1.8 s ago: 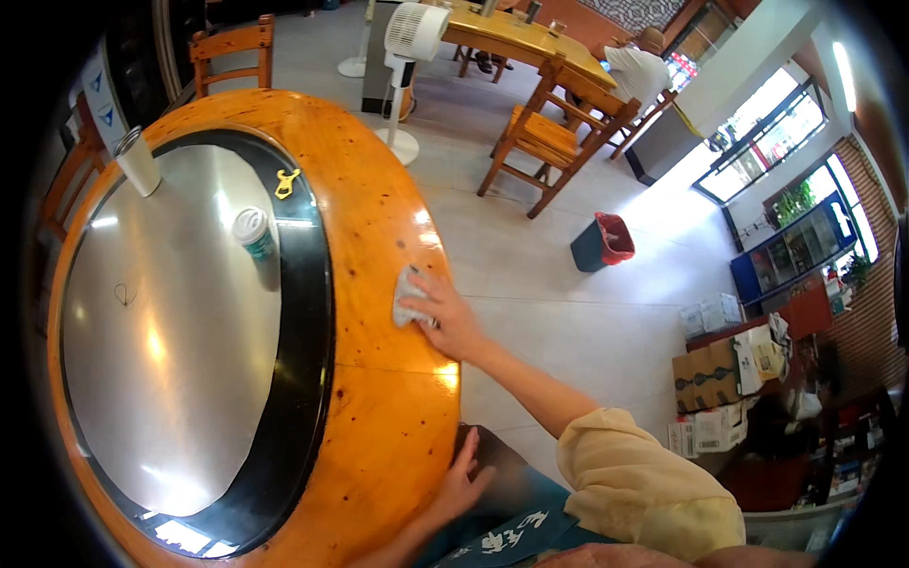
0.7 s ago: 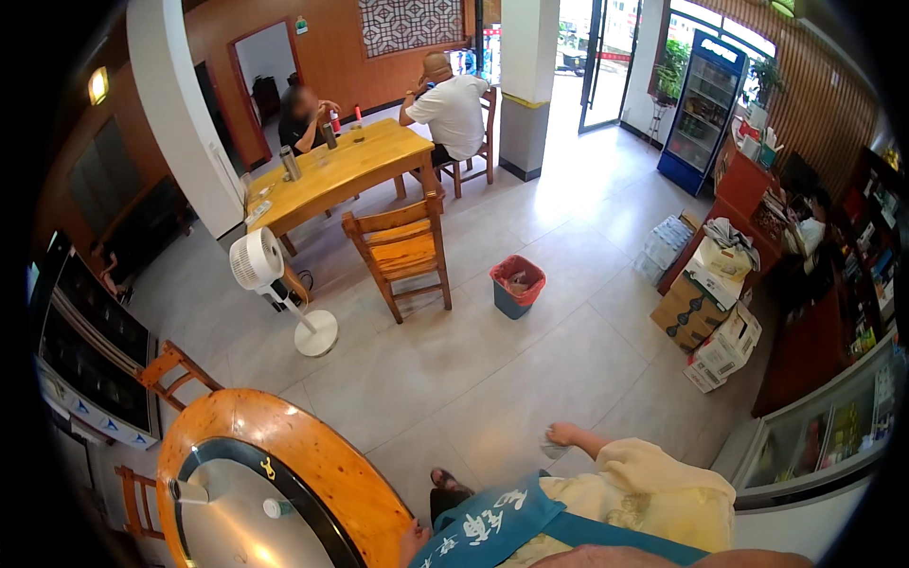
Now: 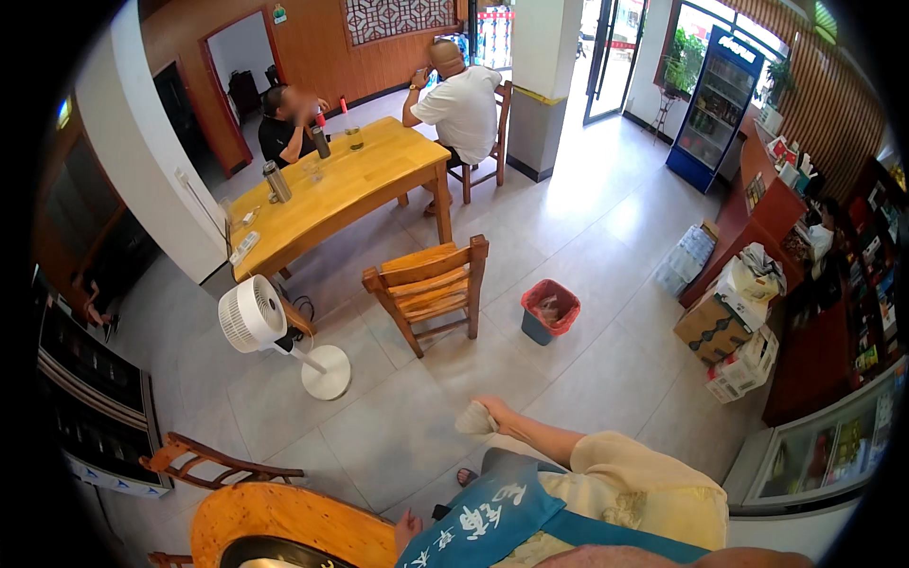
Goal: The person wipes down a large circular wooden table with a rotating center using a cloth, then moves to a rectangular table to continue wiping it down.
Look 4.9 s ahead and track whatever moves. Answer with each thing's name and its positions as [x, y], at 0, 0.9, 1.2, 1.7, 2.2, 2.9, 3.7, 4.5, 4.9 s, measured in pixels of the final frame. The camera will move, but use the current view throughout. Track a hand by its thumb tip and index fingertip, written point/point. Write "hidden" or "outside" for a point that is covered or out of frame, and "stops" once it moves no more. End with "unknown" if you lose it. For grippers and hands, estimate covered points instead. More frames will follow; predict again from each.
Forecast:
grey wiping cloth: [474, 419] [419, 321] [425, 310] [513, 350] [514, 364] [506, 387] [521, 282] [357, 200] [356, 201]
wooden ladder-back chair: [429, 288] [430, 290] [430, 289] [455, 323] [457, 330] [461, 333] [442, 305] [448, 289] [448, 289]
left hand: [417, 519]/[407, 510] [375, 458]/[365, 450] [357, 430]/[350, 422] [328, 398]/[326, 387] [334, 370]/[337, 360] [341, 360]/[347, 351] [340, 294]/[342, 281] [302, 244]/[288, 238] [303, 245]/[289, 240]
right hand: [469, 396]/[468, 406] [427, 306]/[416, 304] [433, 298]/[420, 296] [509, 324]/[497, 333] [511, 341]/[498, 348] [512, 358]/[500, 362] [547, 274]/[531, 270] [354, 209]/[358, 203] [354, 211]/[354, 197]

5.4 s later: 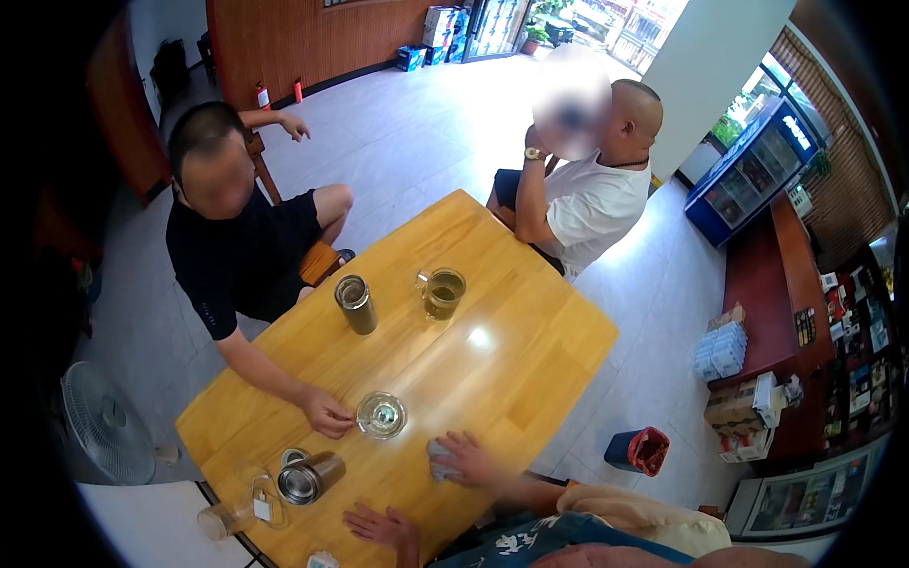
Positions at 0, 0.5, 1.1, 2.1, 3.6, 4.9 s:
grey wiping cloth: [440, 459] [522, 358] [595, 332] [463, 427] [432, 496] [458, 495]
left hand: [386, 508]/[354, 506] [382, 511]/[350, 506] [373, 513]/[343, 509] [373, 508]/[344, 504] [394, 504]/[357, 495] [454, 496]/[450, 480]
right hand: [450, 477]/[435, 459] [522, 376]/[519, 354] [591, 336]/[602, 323] [474, 441]/[459, 425] [449, 508]/[427, 498] [464, 486]/[445, 475]

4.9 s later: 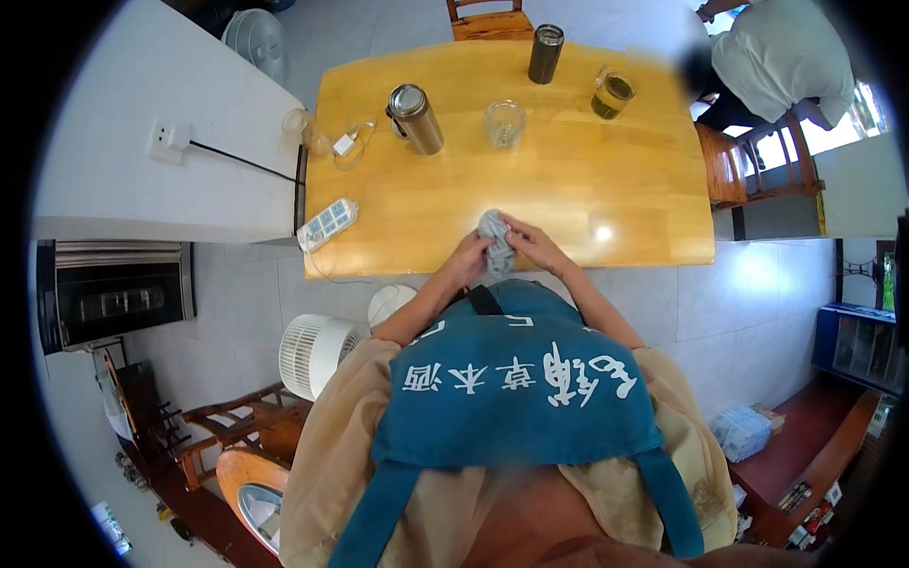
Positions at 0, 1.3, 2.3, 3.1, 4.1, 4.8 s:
grey wiping cloth: [496, 241] [381, 177] [338, 270] [451, 202] [456, 156] [526, 177]
left hand: [493, 237]/[501, 227] [399, 187]/[387, 166] [350, 279]/[331, 261] [458, 220]/[460, 191] [461, 172]/[458, 143] [568, 199]/[574, 180]
right hand: [508, 234]/[502, 218] [577, 196]/[599, 181] [584, 196]/[604, 181] [570, 200]/[594, 185] [566, 195]/[590, 181] unknown

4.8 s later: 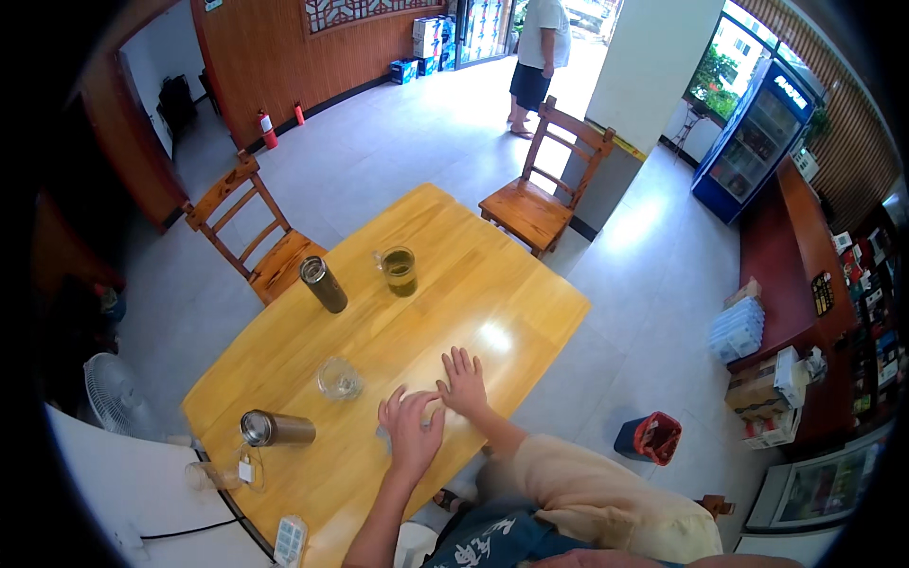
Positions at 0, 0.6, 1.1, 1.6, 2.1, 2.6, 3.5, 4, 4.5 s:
grey wiping cloth: [393, 425] [409, 437] [409, 437] [409, 437] [409, 437] [409, 437] [394, 359] [424, 359] [469, 236]

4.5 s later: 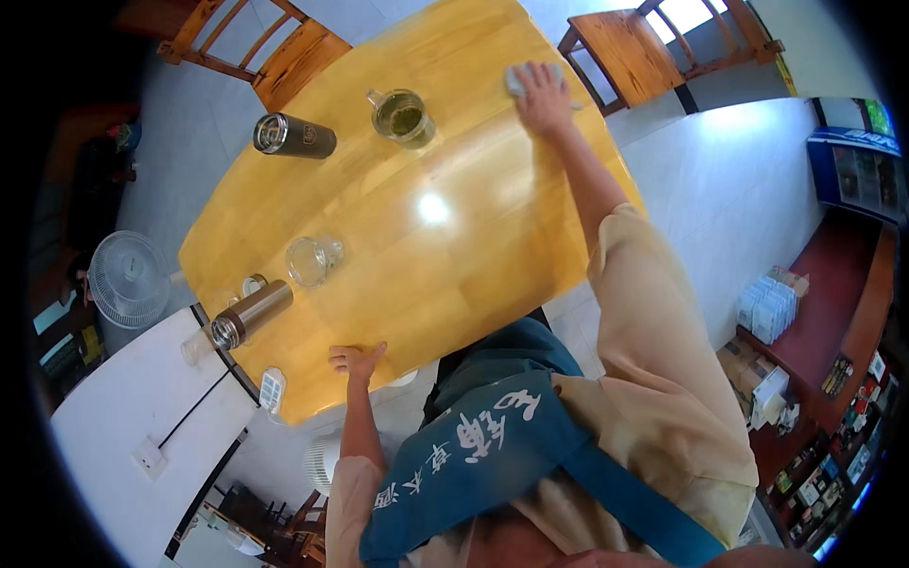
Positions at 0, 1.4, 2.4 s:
grey wiping cloth: [528, 81] [597, 243] [354, 401]
left hand: [383, 344]/[330, 351] [414, 345]/[361, 341] [386, 409]/[382, 398]
right hand: [520, 95]/[518, 69] [590, 229]/[612, 212] [384, 395]/[377, 394]

